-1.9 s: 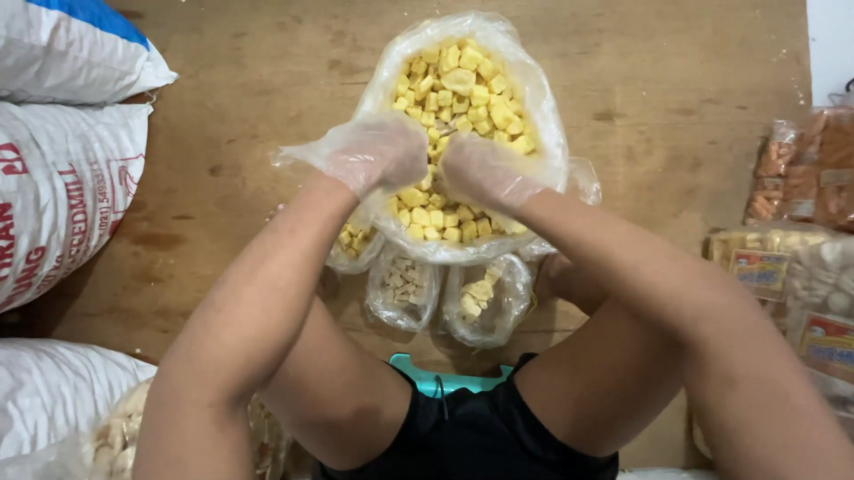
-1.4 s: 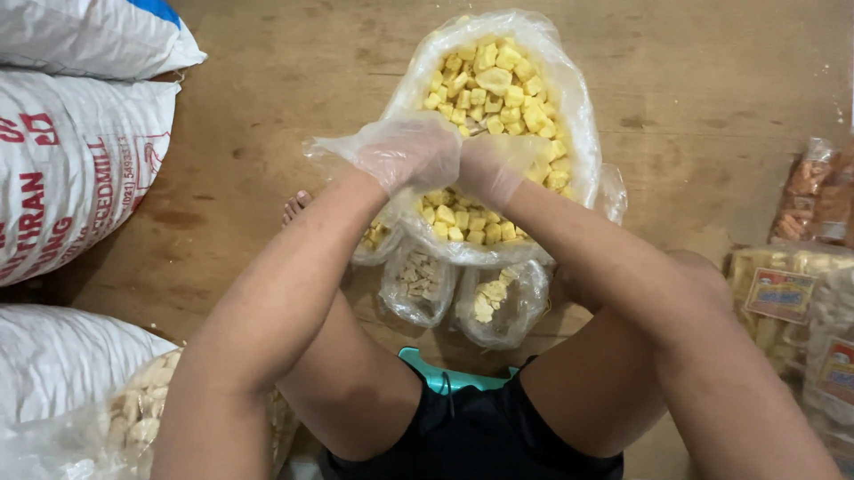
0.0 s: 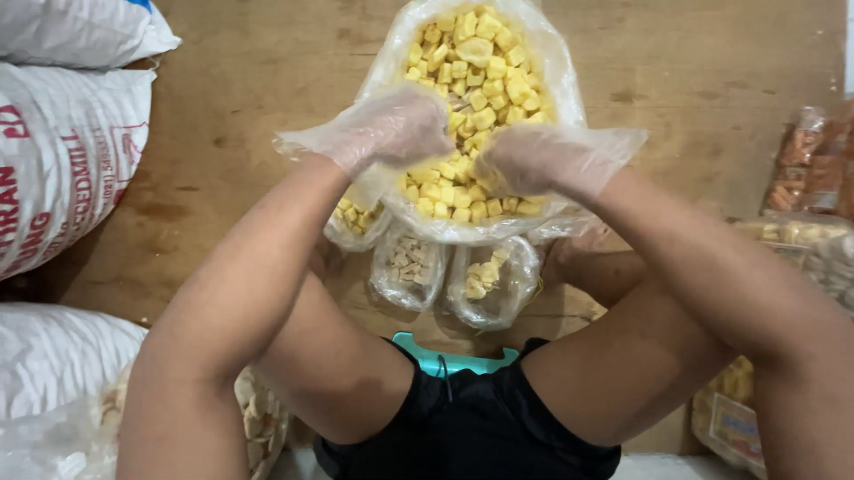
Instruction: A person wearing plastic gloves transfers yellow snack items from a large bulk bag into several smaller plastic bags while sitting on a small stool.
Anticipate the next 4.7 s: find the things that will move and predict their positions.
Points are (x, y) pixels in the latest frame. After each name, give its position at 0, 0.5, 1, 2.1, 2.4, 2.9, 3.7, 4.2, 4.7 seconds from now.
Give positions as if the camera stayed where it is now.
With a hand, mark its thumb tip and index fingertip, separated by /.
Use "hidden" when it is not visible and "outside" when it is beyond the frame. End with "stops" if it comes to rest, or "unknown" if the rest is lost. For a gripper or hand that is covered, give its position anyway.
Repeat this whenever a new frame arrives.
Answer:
left hand: (436, 145)/(424, 152) (471, 127)/(423, 137) (329, 172)/(315, 172) (390, 131)/(381, 159) (392, 128)/(384, 160) (447, 132)/(407, 157) (349, 155)/(348, 172) (482, 135)/(421, 153) (344, 170)/(344, 174)
right hand: (496, 173)/(497, 183) (454, 153)/(449, 119) (487, 163)/(486, 148) (483, 118)/(445, 112) (477, 130)/(442, 116) (429, 120)/(447, 146) (509, 172)/(511, 178) (470, 118)/(469, 108) (458, 133)/(480, 150)

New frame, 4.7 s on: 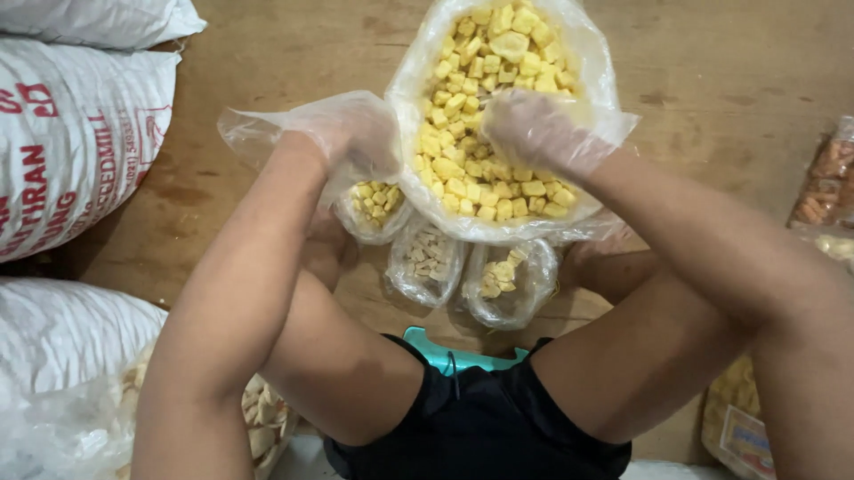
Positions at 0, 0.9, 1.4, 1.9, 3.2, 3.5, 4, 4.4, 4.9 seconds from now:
yellow-orange snack piece: hidden hidden (497, 125) (546, 185) hidden hidden hidden hidden hidden
flat yellow snack piece: hidden hidden hidden hidden (559, 234) (506, 275) stops
left hand: (375, 162)/(374, 167) (388, 142)/(402, 158) (498, 128)/(460, 145) (506, 163)/(504, 179) (577, 215)/(555, 225) (528, 157)/(510, 165) (454, 125)/(462, 145) (451, 119)/(458, 139) (506, 114)/(459, 136)
right hand: (488, 129)/(509, 147) (474, 117)/(495, 120) (503, 127)/(507, 128) (553, 120)/(542, 123) (568, 134)/(566, 142) (587, 128)/(570, 146) (515, 97)/(510, 132) (516, 104)/(511, 114) (504, 121)/(503, 110)

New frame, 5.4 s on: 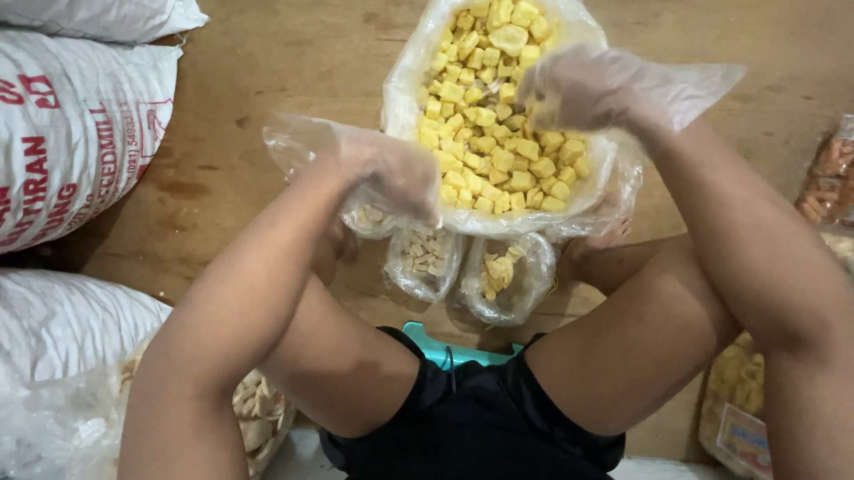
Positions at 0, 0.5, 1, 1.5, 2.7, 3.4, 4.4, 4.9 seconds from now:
left hand: (432, 222)/(403, 210) (437, 197)/(396, 192) (514, 157)/(461, 172) (472, 146)/(448, 151) (396, 149)/(403, 157) (452, 135)/(440, 139) (380, 169)/(384, 161) (388, 142)/(402, 152)
right hand: (532, 122)/(520, 108) (515, 159)/(532, 153) (515, 165)/(505, 136) (529, 140)/(521, 112) (558, 115)/(547, 135) (486, 123)/(493, 127) (523, 131)/(535, 149) (521, 129)/(525, 137)

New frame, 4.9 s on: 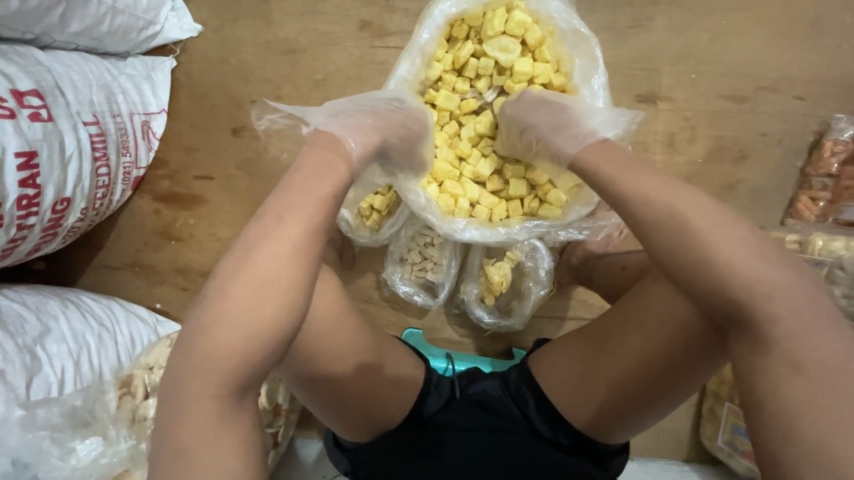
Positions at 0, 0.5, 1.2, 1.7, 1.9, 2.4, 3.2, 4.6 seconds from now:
left hand: (384, 152)/(399, 162) (490, 134)/(447, 151) (363, 167)/(355, 167) (374, 156)/(381, 160) (385, 160)/(389, 163) (499, 117)/(452, 141) (356, 157)/(350, 169) (401, 146)/(402, 165)
right hand: (516, 136)/(520, 144) (497, 130)/(516, 144) (535, 151)/(513, 169) (529, 153)/(527, 165) (551, 142)/(534, 159) (478, 119)/(477, 111) (516, 143)/(527, 146) (516, 109)/(526, 125)

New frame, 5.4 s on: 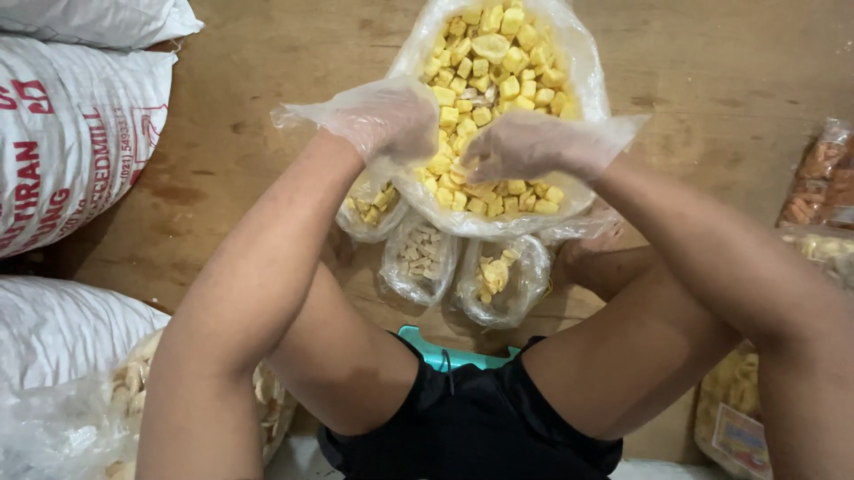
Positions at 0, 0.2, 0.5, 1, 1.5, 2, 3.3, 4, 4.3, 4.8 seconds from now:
yellow-orange snack piece: hidden hidden hidden hidden hidden hidden hidden hidden (466, 152) (532, 253)
left hand: (398, 133)/(407, 153) (396, 136)/(407, 152) (448, 153)/(426, 169) (477, 161)/(455, 169) (472, 173)/(472, 181) (431, 163)/(420, 164) (514, 225)/(482, 220) (416, 144)/(426, 160) (435, 152)/(429, 168) (510, 234)/(490, 233)
right hand: (464, 181)/(462, 168) (463, 186)/(495, 181) (469, 176)/(477, 178) (498, 159)/(503, 168) (512, 153)/(508, 157) (487, 183)/(484, 172) (524, 160)/(511, 160) (480, 163)/(499, 174) (470, 161)/(481, 168) (503, 152)/(480, 151)

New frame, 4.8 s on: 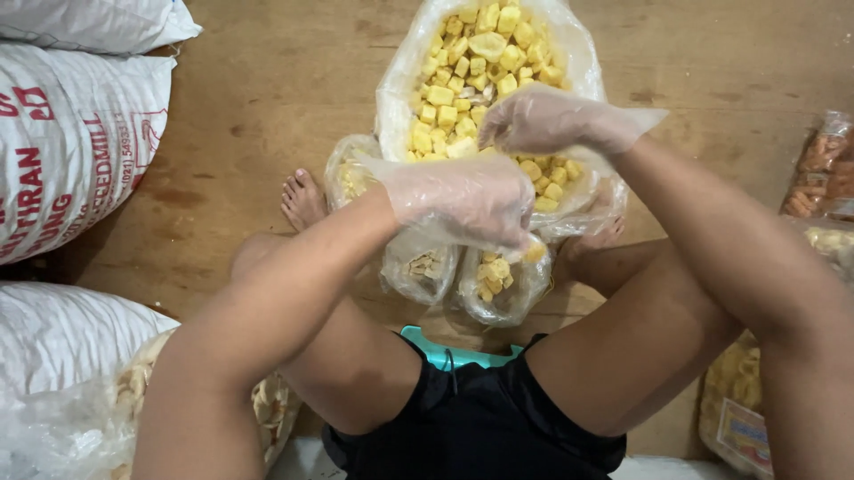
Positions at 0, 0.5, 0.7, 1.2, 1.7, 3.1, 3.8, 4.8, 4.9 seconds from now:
yellow-orange snack piece: (532, 251) (503, 275) (503, 275) (503, 275) (503, 275) hidden hidden hidden hidden
left hand: (510, 232)/(489, 230) (418, 128)/(403, 151) (407, 135)/(410, 154) (417, 139)/(416, 155) (446, 139)/(442, 160) (440, 141)/(436, 158) (487, 152)/(475, 167) (468, 133)/(454, 150) (469, 132)/(444, 155)
right hand: (502, 151)/(479, 150) (468, 169)/(457, 145) (469, 161)/(468, 148) (466, 149)/(491, 164) (489, 147)/(491, 161) (479, 159)/(504, 177) (513, 101)/(515, 108) (475, 137)/(489, 158) (485, 126)/(513, 142)

